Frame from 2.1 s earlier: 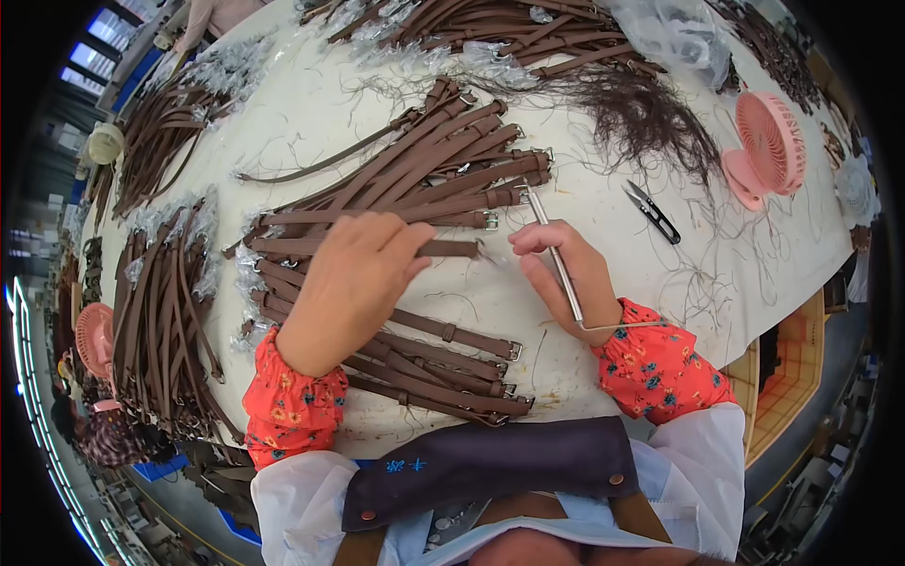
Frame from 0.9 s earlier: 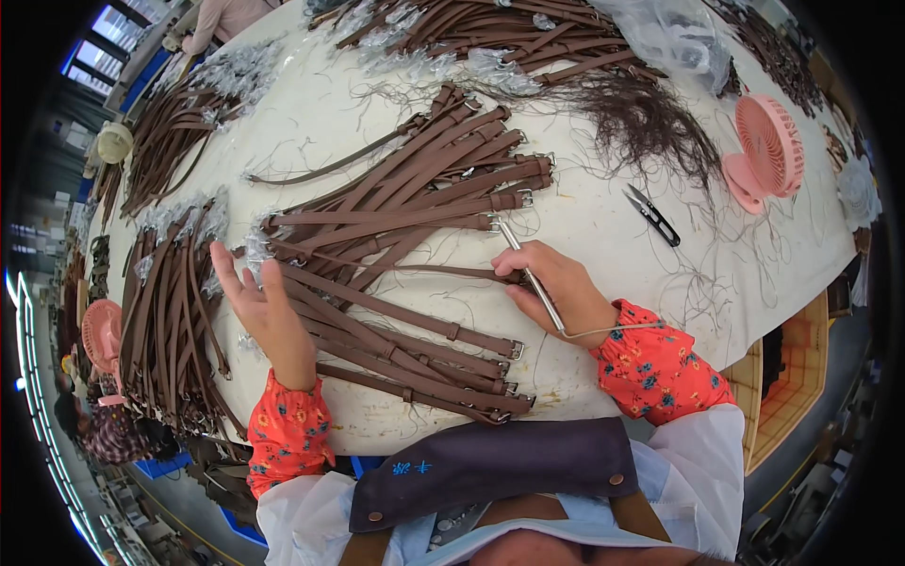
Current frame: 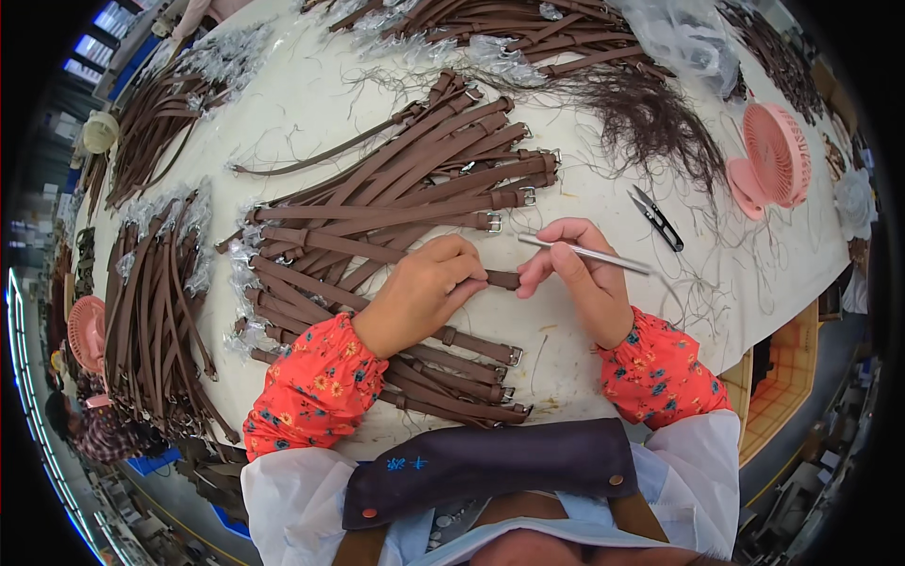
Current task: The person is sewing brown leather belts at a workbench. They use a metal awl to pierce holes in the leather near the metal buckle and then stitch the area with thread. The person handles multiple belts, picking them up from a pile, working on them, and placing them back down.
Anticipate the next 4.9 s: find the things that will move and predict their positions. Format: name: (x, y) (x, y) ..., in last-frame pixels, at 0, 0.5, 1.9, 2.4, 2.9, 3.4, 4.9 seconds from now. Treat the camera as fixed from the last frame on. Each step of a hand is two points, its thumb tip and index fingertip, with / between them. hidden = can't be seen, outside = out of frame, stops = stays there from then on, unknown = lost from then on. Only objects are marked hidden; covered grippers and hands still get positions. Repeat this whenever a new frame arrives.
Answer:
metal awl with cord: (591, 255) (572, 262) (571, 260) (569, 260) (583, 256) (576, 253) (566, 260)
left hand: (477, 290)/(483, 273) (480, 280)/(474, 271) (474, 285)/(473, 278) (477, 290)/(474, 281) (473, 286)/(473, 275) (484, 311)/(476, 293) (483, 279)/(480, 277)
right hand: (560, 250)/(537, 236) (535, 267)/(522, 276) (535, 263)/(521, 270) (535, 265)/(520, 271) (551, 250)/(532, 255) (549, 249)/(528, 252) (531, 264)/(519, 281)

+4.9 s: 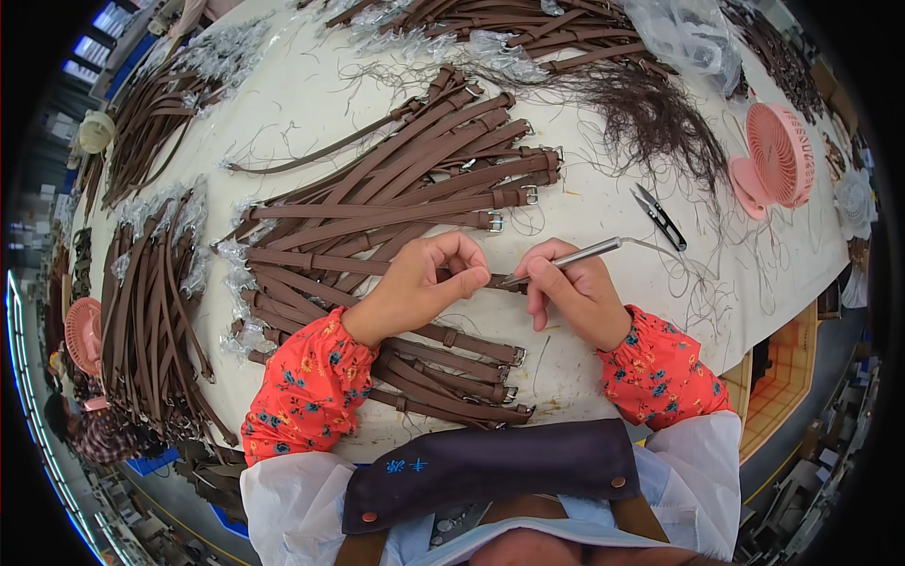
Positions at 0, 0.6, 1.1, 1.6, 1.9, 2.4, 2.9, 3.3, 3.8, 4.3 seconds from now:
metal awl with cord: (568, 259) (571, 256) (569, 258) (569, 258) (575, 257) (588, 254) (586, 253) (581, 246) (568, 256) (568, 256)
brown leather belt: (379, 267) (382, 269) (382, 268) (383, 268) (375, 271) (397, 323) hidden hidden hidden hidden
brown leather belt: (375, 212) (375, 212) (375, 212) (375, 212) (375, 212) (371, 215) (393, 258) (396, 253) stops
left hand: (483, 279)/(480, 276) (484, 282)/(483, 273) (479, 285)/(478, 278) (479, 287)/(477, 280) (473, 294)/(474, 285) (447, 255)/(455, 227) (490, 304)/(493, 281) (476, 289)/(483, 281) (481, 279)/(477, 270) (480, 277)/(477, 269)
right hand: (533, 264)/(520, 281) (538, 258)/(522, 272) (536, 263)/(522, 273) (533, 263)/(522, 273) (543, 256)/(526, 267) (560, 245)/(536, 242) (559, 243)/(534, 238) (561, 238)/(534, 254) (538, 255)/(519, 277) (538, 256)/(518, 280)

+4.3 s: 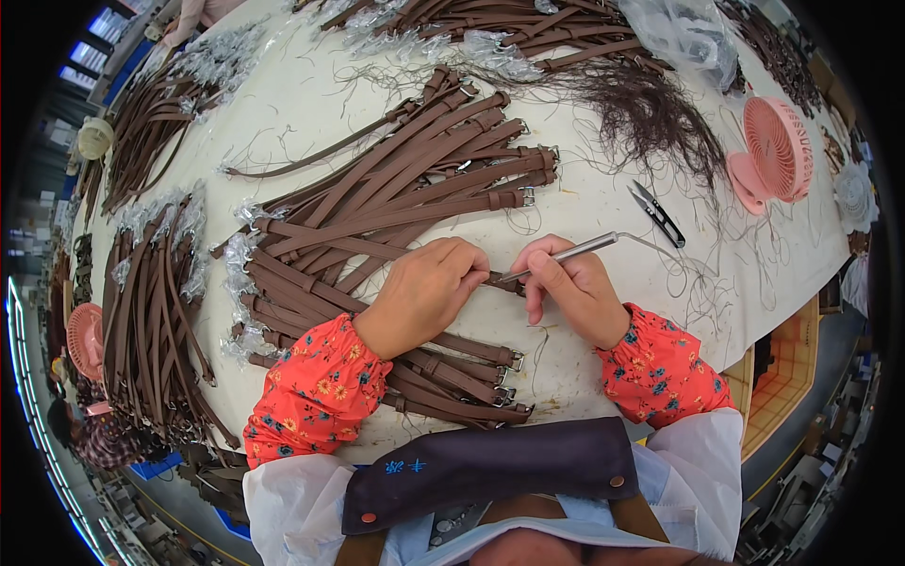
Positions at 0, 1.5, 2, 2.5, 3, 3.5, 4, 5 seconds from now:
metal awl with cord: (566, 255) (567, 251) (574, 248) (577, 248) (571, 255) (567, 256) (569, 252) (586, 248)
brown leather belt: (387, 252) (384, 252) (384, 249) (384, 259) (386, 260) (385, 260) (386, 260) (356, 291)
left hand: (478, 277)/(475, 269) (476, 279)/(475, 273) (474, 281)/(475, 265) (480, 290)/(475, 275) (476, 286)/(475, 277) (479, 282)/(475, 275) (478, 276)/(472, 267) (475, 324)/(474, 315)
right hand: (536, 254)/(516, 279) (538, 248)/(517, 270) (549, 241)/(523, 260) (556, 240)/(528, 255) (540, 255)/(521, 276) (536, 257)/(517, 280) (541, 251)/(520, 272) (561, 239)/(534, 244)

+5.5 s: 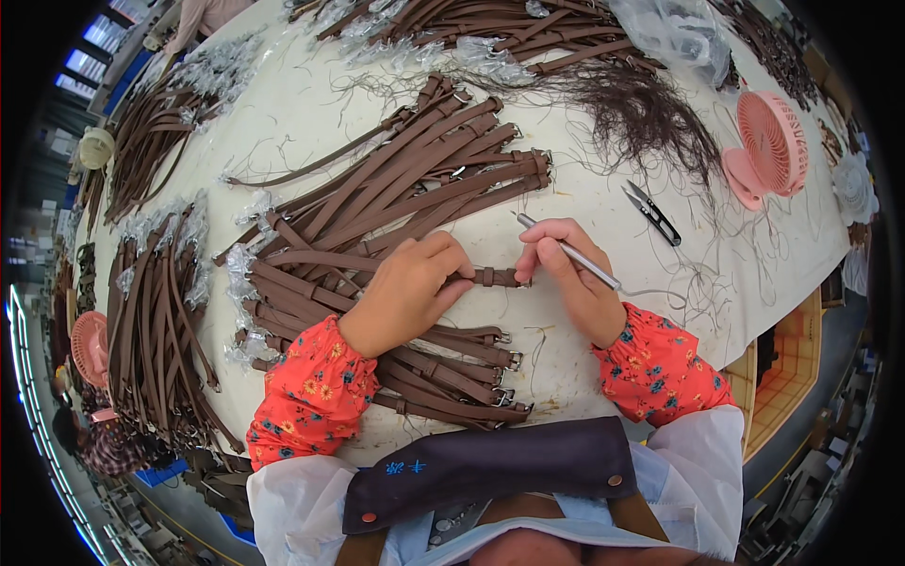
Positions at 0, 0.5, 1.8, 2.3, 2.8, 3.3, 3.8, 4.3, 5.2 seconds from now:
left hand: (463, 290)/(469, 270) (480, 300)/(485, 270) (477, 283)/(472, 281) (476, 290)/(470, 289) unknown
right hand: (546, 245)/(525, 240) (531, 257)/(514, 251) (531, 256)/(531, 309) (537, 250)/(518, 283) (537, 249)/(518, 282) (540, 246)/(521, 284) (549, 241)/(523, 249) (548, 244)/(523, 252) (534, 259)/(516, 278)

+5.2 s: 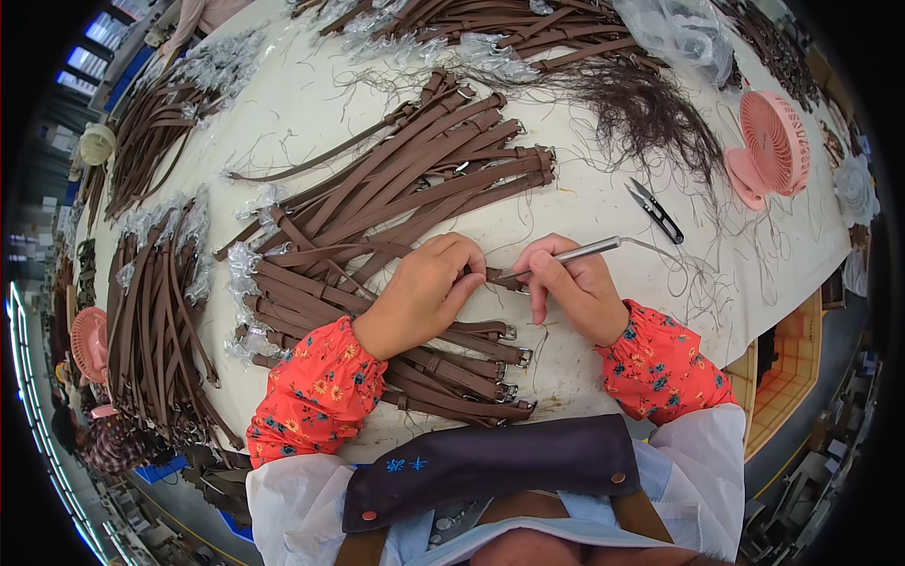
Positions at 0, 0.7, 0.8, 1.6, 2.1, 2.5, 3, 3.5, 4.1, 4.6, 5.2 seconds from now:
metal awl with cord: (567, 256) (566, 257) (568, 254) (581, 245) (563, 259) (561, 260) (558, 260) (587, 249) (581, 242) (585, 249) (555, 270)
brown leather belt: (390, 248) (391, 247) (391, 247) (387, 247) (384, 245) (383, 247) (384, 246) (383, 249) (369, 302) stops
brown leather belt: hidden hidden hidden hidden hidden hidden hidden hidden (409, 199) (407, 284) (386, 278)
left hand: (476, 280)/(477, 270) (473, 273)/(473, 266) (470, 267)/(470, 258) (480, 286)/(483, 278) (477, 266)/(472, 265) (476, 266)/(471, 263) (476, 266)/(471, 263) (476, 304)/(474, 288) (440, 238)/(443, 206) (429, 303)/(459, 271) (463, 298)/(471, 272)
right hand: (537, 255)/(519, 274) (536, 256)/(517, 274) (539, 252)/(518, 271) (563, 232)/(537, 256) (536, 259)/(516, 279) (532, 261)/(514, 280) (531, 261)/(513, 279) (563, 237)/(537, 233) (559, 225)/(537, 219) (557, 236)/(539, 223) (528, 265)/(524, 246)

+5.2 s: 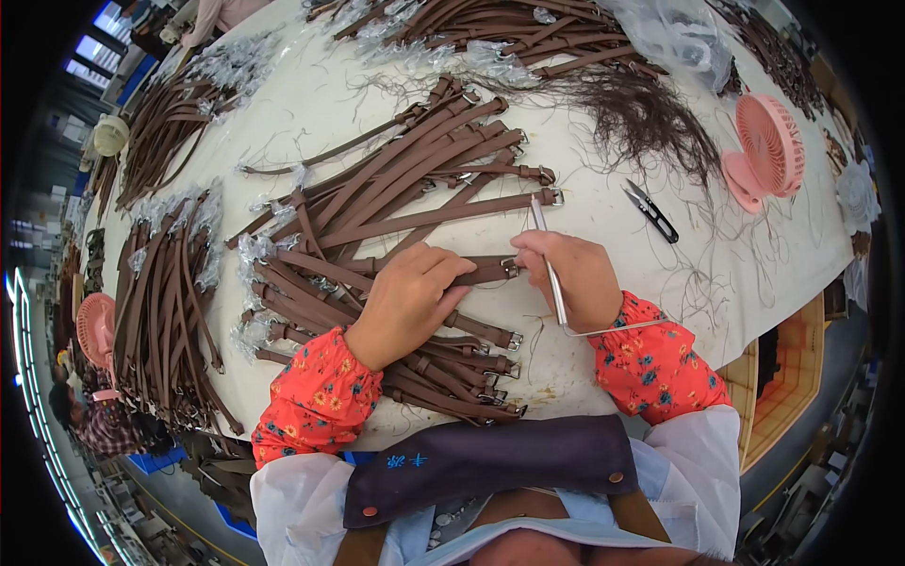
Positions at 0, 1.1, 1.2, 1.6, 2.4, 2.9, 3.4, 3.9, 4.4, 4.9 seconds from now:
brown leather belt: (389, 269) (403, 296) stops
left hand: (462, 292)/(470, 266) (470, 287)/(474, 280) (467, 289)/(473, 282) (475, 291)/(480, 283) (478, 293)/(476, 287) (474, 292)/(474, 286) (474, 291)/(475, 283) (480, 300)/(481, 291) (475, 299)/(474, 291) (473, 295)/(472, 288)
right hand: (524, 259)/(520, 241) (537, 248)/(519, 272) (532, 252)/(518, 279) (529, 258)/(517, 279) (523, 260)/(530, 310) (523, 262)/(519, 292) (522, 260)/(512, 282) (535, 251)/(521, 279) (521, 267)/(517, 299) (521, 264)/(514, 291)

